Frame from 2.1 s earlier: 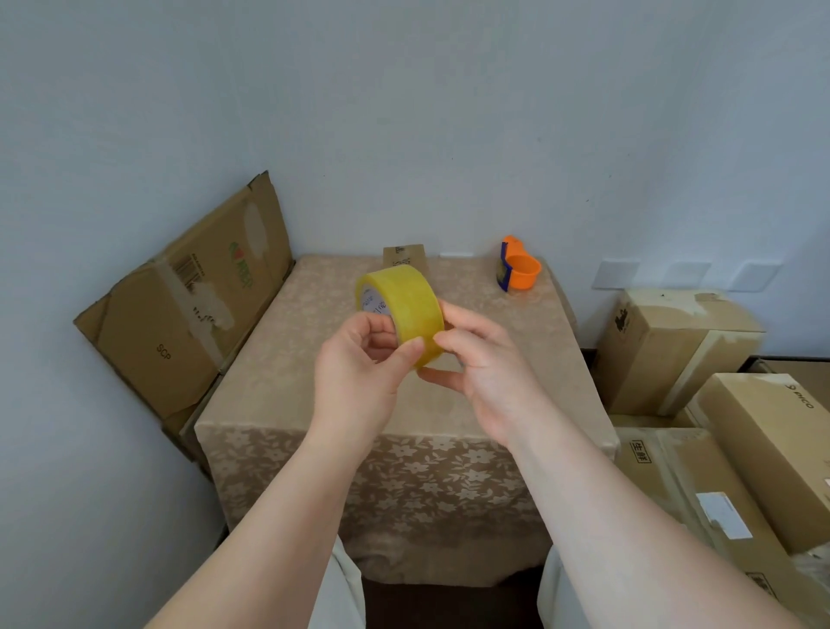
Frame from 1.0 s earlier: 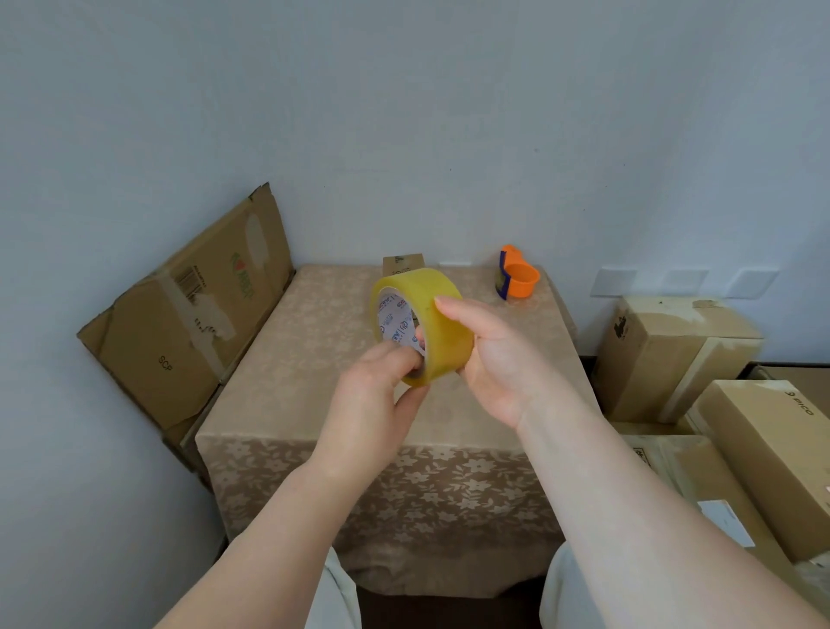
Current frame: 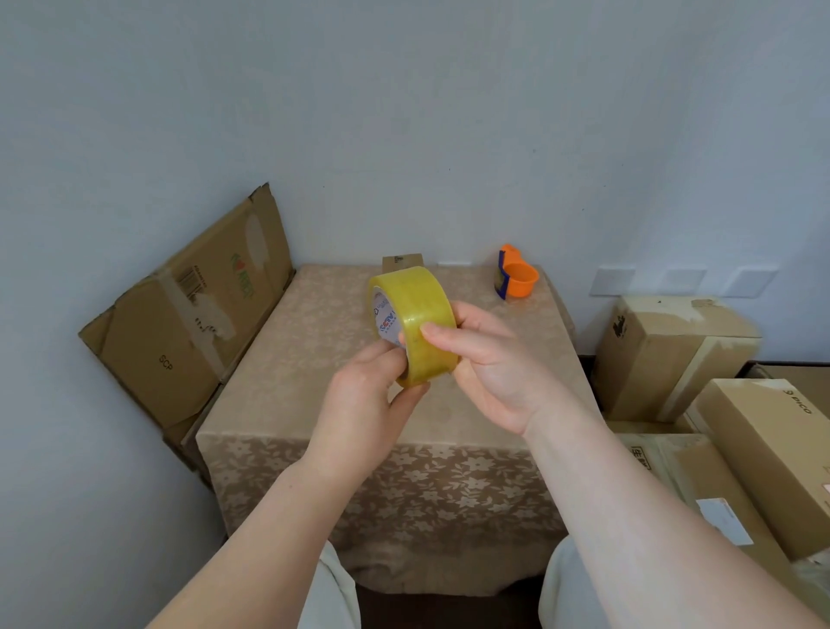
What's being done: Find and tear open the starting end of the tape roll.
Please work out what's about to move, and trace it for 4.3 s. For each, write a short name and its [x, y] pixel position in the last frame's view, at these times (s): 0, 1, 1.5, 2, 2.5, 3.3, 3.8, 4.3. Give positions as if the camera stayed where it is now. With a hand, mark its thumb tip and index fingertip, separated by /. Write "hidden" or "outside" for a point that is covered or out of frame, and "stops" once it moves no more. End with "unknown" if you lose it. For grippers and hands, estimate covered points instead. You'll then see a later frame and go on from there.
yellowish clear tape roll: [415, 324] [417, 358] [410, 354] [424, 355] [422, 353] [429, 345] [434, 342] [434, 329]
left hand: [424, 384]/[420, 372] [413, 342]/[418, 361] [370, 318]/[392, 327] [424, 324]/[410, 324] [408, 339]/[394, 332] [413, 338]/[395, 318] [428, 340]/[401, 315] [401, 269]/[363, 273]
right hand: [414, 331]/[405, 322] [423, 337]/[406, 337] [426, 330]/[406, 337] [427, 312]/[414, 337] [435, 322]/[438, 338] [455, 318]/[472, 344] [465, 317]/[477, 340] [465, 295]/[437, 297]

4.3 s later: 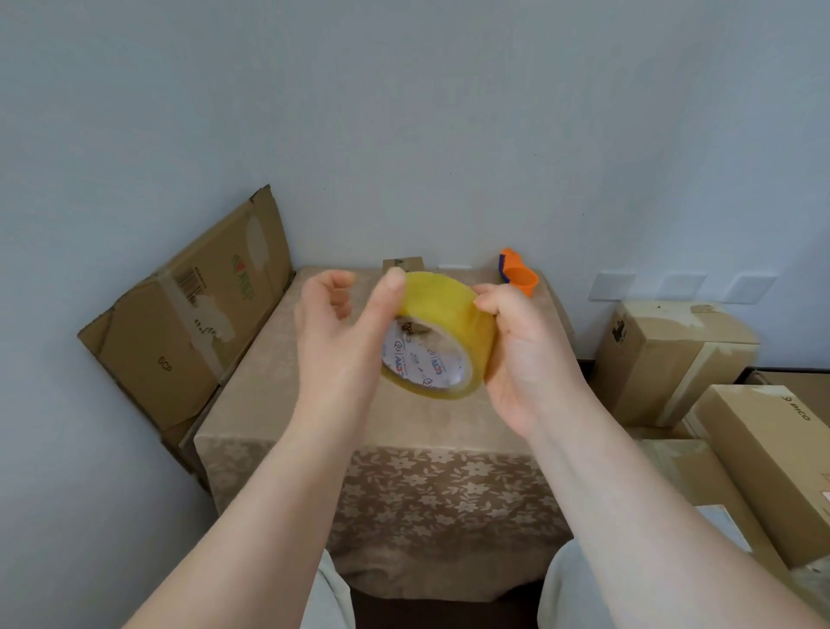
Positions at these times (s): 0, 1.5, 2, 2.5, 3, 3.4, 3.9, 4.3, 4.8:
yellowish clear tape roll: [436, 335] [405, 321] [394, 321] [378, 311] [378, 322] [362, 324] [381, 337] [368, 345] [365, 366]
left hand: [403, 275]/[365, 277] [436, 374]/[407, 379] [429, 370]/[403, 379] [416, 351]/[392, 365] [412, 358]/[397, 357] [409, 340]/[390, 350] [424, 363]/[401, 363] [425, 354]/[407, 350] [414, 358]/[391, 366]
right hand: [467, 301]/[439, 302] [469, 312]/[453, 269] [456, 332]/[441, 289] [452, 301]/[468, 332] [451, 325]/[463, 333] [429, 312]/[423, 319] [456, 302]/[448, 296] [439, 315]/[420, 290] [425, 311]/[413, 309]

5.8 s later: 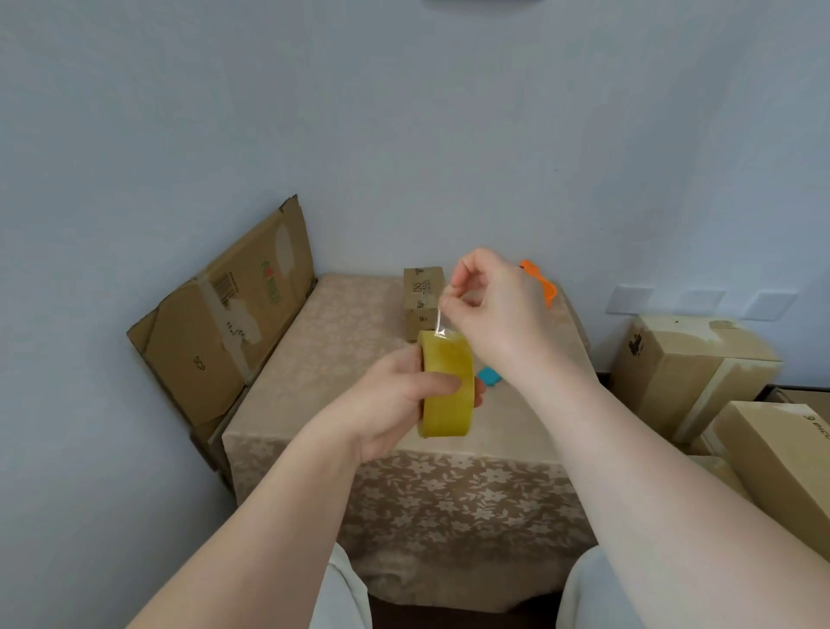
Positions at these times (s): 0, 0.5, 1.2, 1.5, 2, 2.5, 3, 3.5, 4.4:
yellowish clear tape roll: [446, 384] [426, 414] [448, 413] [444, 412] [440, 407] [448, 395] stops
left hand: [459, 380]/[471, 359] [445, 368]/[464, 389] [452, 364]/[454, 354] [446, 365]/[448, 362] [444, 372]/[444, 373] [448, 375]/[445, 362] [444, 354]/[439, 343] [447, 350]/[449, 350] [445, 354]/[451, 351]
right hand: [449, 295]/[451, 289] [410, 331]/[390, 329] [452, 300]/[454, 287] [450, 346]/[449, 293] [453, 362]/[451, 331] [451, 356]/[453, 332] [458, 340]/[466, 332] [457, 345]/[452, 337] [451, 357]/[447, 341]

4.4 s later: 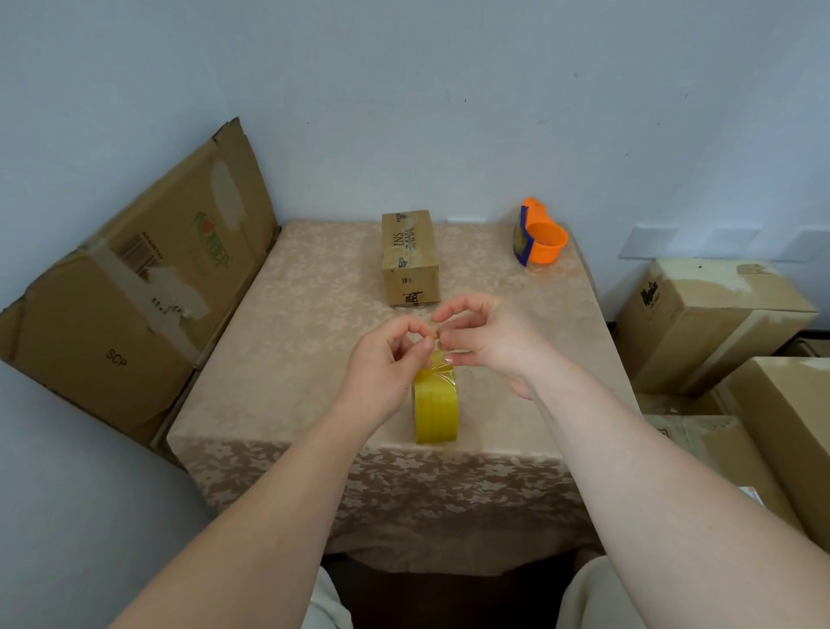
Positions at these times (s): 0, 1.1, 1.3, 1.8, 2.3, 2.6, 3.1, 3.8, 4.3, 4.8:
yellowish clear tape roll: [436, 399] [437, 395] [436, 389] [429, 376] [435, 366] [445, 364] [453, 362] [447, 370] [475, 330] [540, 286]
left hand: [432, 340]/[440, 337] [449, 381]/[427, 337] [444, 379]/[434, 328] [437, 372]/[425, 311] [441, 379]/[440, 315] [450, 379]/[440, 309] [458, 378]/[454, 305] [449, 345]/[462, 313] [462, 346]/[491, 302] [497, 344]/[480, 320]
right hand: [440, 342]/[433, 324] [437, 316]/[436, 321] [444, 315]/[444, 320] [441, 314]/[442, 321] [410, 353]/[428, 303] [428, 321]/[431, 314] [462, 292]/[440, 309] [454, 313]/[438, 330] [474, 285]/[466, 310] [568, 287]/[578, 292]

